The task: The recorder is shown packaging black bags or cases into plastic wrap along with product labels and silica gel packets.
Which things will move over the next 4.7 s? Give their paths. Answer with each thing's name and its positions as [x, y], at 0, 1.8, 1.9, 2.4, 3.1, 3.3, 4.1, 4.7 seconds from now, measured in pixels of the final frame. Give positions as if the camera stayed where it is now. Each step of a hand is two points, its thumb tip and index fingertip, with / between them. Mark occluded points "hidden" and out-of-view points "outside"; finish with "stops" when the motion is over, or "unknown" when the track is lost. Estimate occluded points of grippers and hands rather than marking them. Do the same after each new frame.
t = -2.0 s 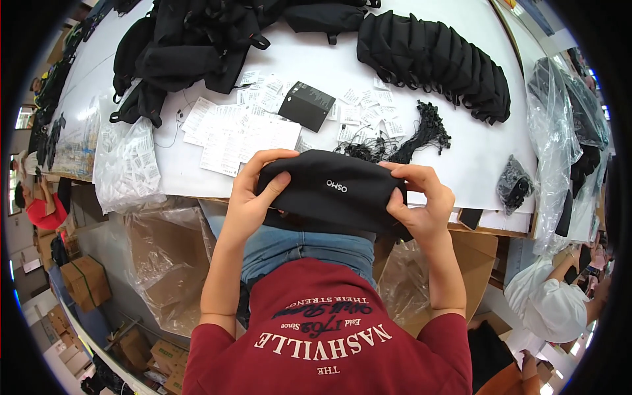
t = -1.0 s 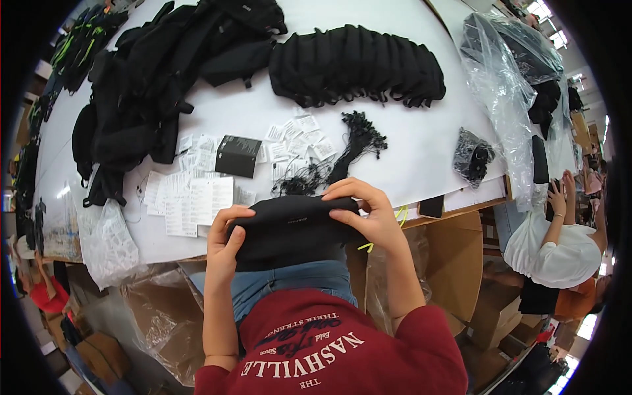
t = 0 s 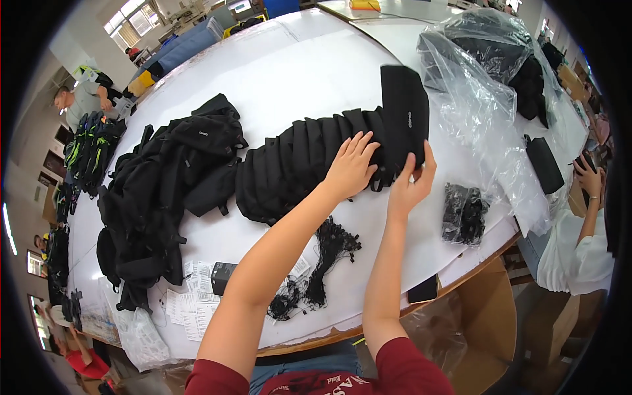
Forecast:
black zip pouch: [405, 118] [387, 149] stops
black and white folded hang tag: hidden hidden hidden [216, 318] [223, 316] [223, 317] [225, 342] [221, 347]
thin black tag string: hidden hidden hidden hidden hidden [277, 274] [246, 340] [235, 333]
left hand: [373, 165]/[377, 143] [271, 289]/[266, 283] [264, 297]/[255, 288] [261, 292]/[253, 292] [230, 314]/[197, 304] [221, 316]/[199, 309] [219, 332]/[218, 323] [233, 342]/[222, 337]
right hand: [412, 154]/[423, 143] [329, 168]/[322, 167] [325, 167]/[317, 167] [266, 277]/[266, 272] [274, 271]/[280, 269] [268, 273]/[272, 273] [239, 326]/[241, 324] [236, 338]/[239, 336]

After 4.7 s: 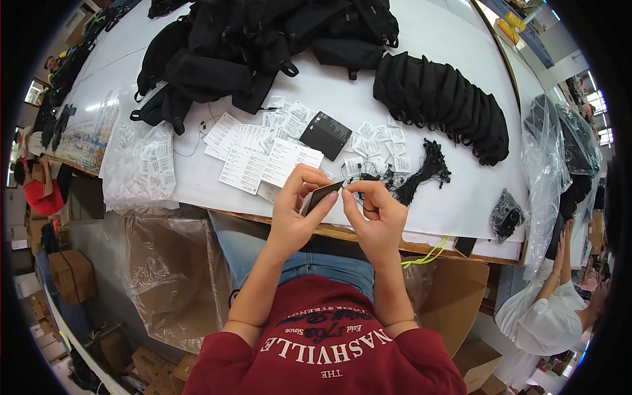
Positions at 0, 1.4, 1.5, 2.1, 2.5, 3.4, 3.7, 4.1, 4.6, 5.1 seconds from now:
black zip pouch: [270, 51] [270, 51] [272, 52] [355, 135] [355, 157] stops
black and white folded hang tag: [322, 197] [351, 204] [353, 208] [377, 199] hidden hidden hidden hidden hidden [375, 198]
thin black tag string: [347, 188] [364, 218] [365, 221] [371, 174] [369, 181] [361, 200] [360, 205] [362, 206] [359, 205] [372, 214]
left hand: [333, 197]/[327, 186] [291, 76]/[284, 76] [297, 75]/[291, 76] [357, 172]/[356, 165] [344, 197]/[348, 187] [350, 203]/[348, 202] [352, 208]/[349, 209] [353, 209]/[350, 209] [352, 209]/[349, 210] [364, 215]/[361, 213]
right hand: [344, 193]/[351, 192] [358, 203]/[360, 202] [364, 208]/[364, 205] [376, 180]/[376, 182] [355, 204]/[354, 198] [372, 203]/[374, 197] [370, 201]/[367, 203] [369, 199]/[367, 204] [365, 202]/[365, 208] [384, 203]/[380, 209]

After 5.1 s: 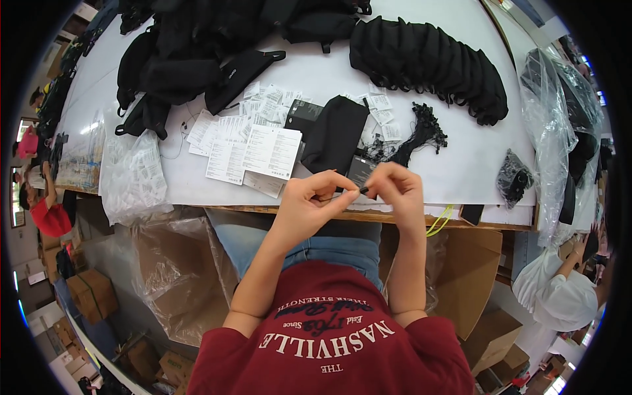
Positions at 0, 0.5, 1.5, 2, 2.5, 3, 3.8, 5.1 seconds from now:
black zip pouch: [334, 134] [350, 151] [348, 211] [342, 251] [332, 227] [319, 198] [266, 190] [315, 211]
black and white folded hang tag: [361, 173] hidden hidden [383, 249] hidden hidden [417, 191] [378, 173]
left hand: [351, 193]/[348, 190] [377, 230]/[378, 226] [332, 214]/[343, 208] [324, 264]/[323, 256] [319, 240]/[316, 231] [308, 216]/[312, 201] [251, 202]/[247, 190] [309, 232]/[308, 222]
right hand: [373, 177]/[369, 184] [367, 154]/[365, 169] [360, 201]/[373, 203] [380, 118]/[387, 116] [399, 117]/[400, 114] [367, 200]/[368, 161] [400, 200]/[403, 182] [386, 182]/[393, 172]

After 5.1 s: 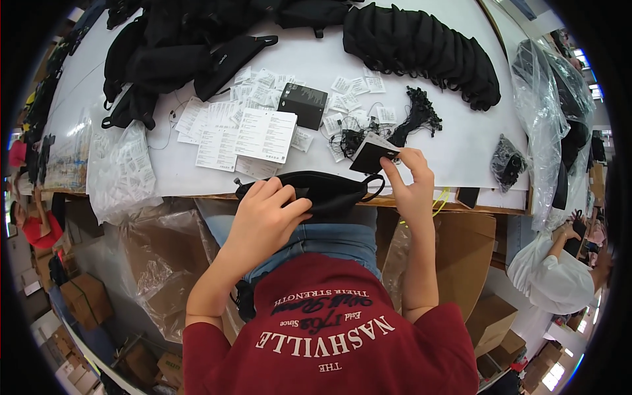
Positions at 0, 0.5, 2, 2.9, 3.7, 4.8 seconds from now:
black zip pouch: [311, 195] [315, 192] [312, 188] [347, 177] [329, 158] [311, 182]
black and white folded hang tag: [373, 155] [356, 168] hidden hidden hidden hidden
left hand: [305, 217]/[305, 206] [309, 208]/[309, 198] [294, 199]/[305, 190] [341, 191]/[344, 175] [344, 170]/[342, 147] [316, 186]/[313, 166]
right hand: [382, 163]/[389, 153] [366, 171]/[368, 153] [365, 199]/[360, 194] [398, 179]/[396, 177] [370, 183]/[374, 174] [324, 148]/[330, 142]

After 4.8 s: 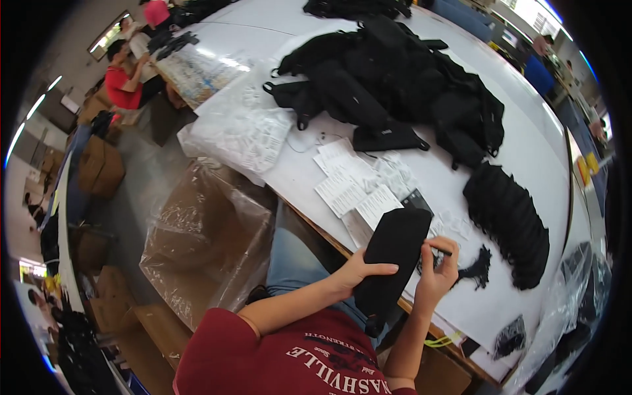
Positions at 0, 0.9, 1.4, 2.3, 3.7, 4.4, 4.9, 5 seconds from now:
black zip pouch: [392, 262] [368, 205] [403, 268] [542, 293] [540, 262] stops
thin black tag string: hidden hidden hidden hidden hidden hidden [423, 243] [442, 250]
left hand: [395, 266]/[396, 252] [354, 202]/[362, 198] [364, 247]/[376, 221] [382, 285]/[388, 281] [385, 287]/[388, 286] [388, 284]/[390, 284] [387, 275]/[389, 272] [384, 234]/[383, 221]
right hand: [419, 246]/[426, 245] [376, 276]/[390, 240] [415, 295]/[429, 274] [530, 290]/[536, 302] [533, 266]/[539, 277] [420, 243]/[427, 236] [427, 247]/[433, 248] [443, 254]/[448, 256]

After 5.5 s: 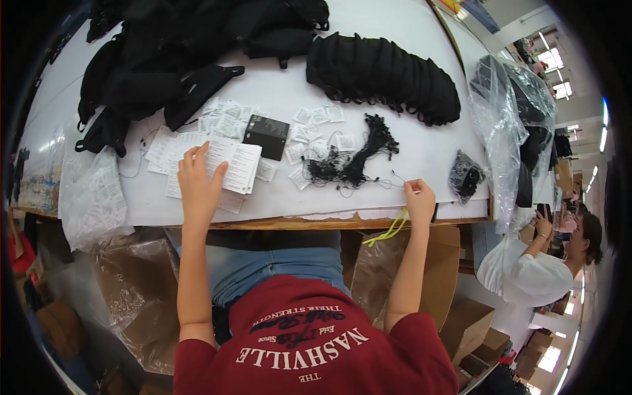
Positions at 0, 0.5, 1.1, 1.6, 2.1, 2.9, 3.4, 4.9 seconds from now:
black zip pouch: [196, 96] [196, 96] [196, 96] [196, 96] [196, 96] [196, 96] [196, 96] [228, 132]
black and white folded hang tag: [233, 165] [227, 171] [222, 202] [275, 208] [278, 215] [279, 246] [245, 198] [260, 167]
thin black tag string: [397, 177] [384, 182] [384, 181] [348, 192] [300, 204] [287, 224] [258, 205] [237, 147]
left hand: [224, 164]/[206, 145] [216, 171]/[209, 159] [210, 203]/[208, 187] [288, 216]/[278, 189] [289, 214]/[288, 206] [280, 226]/[282, 224] [232, 141]/[235, 143] [211, 155]/[212, 152]
right hand: [407, 183]/[409, 184] [384, 190]/[389, 186] [390, 183]/[395, 181] [354, 193]/[353, 195] [303, 208]/[304, 206] [287, 227]/[290, 221] [261, 206]/[259, 208] [263, 152]/[262, 143]

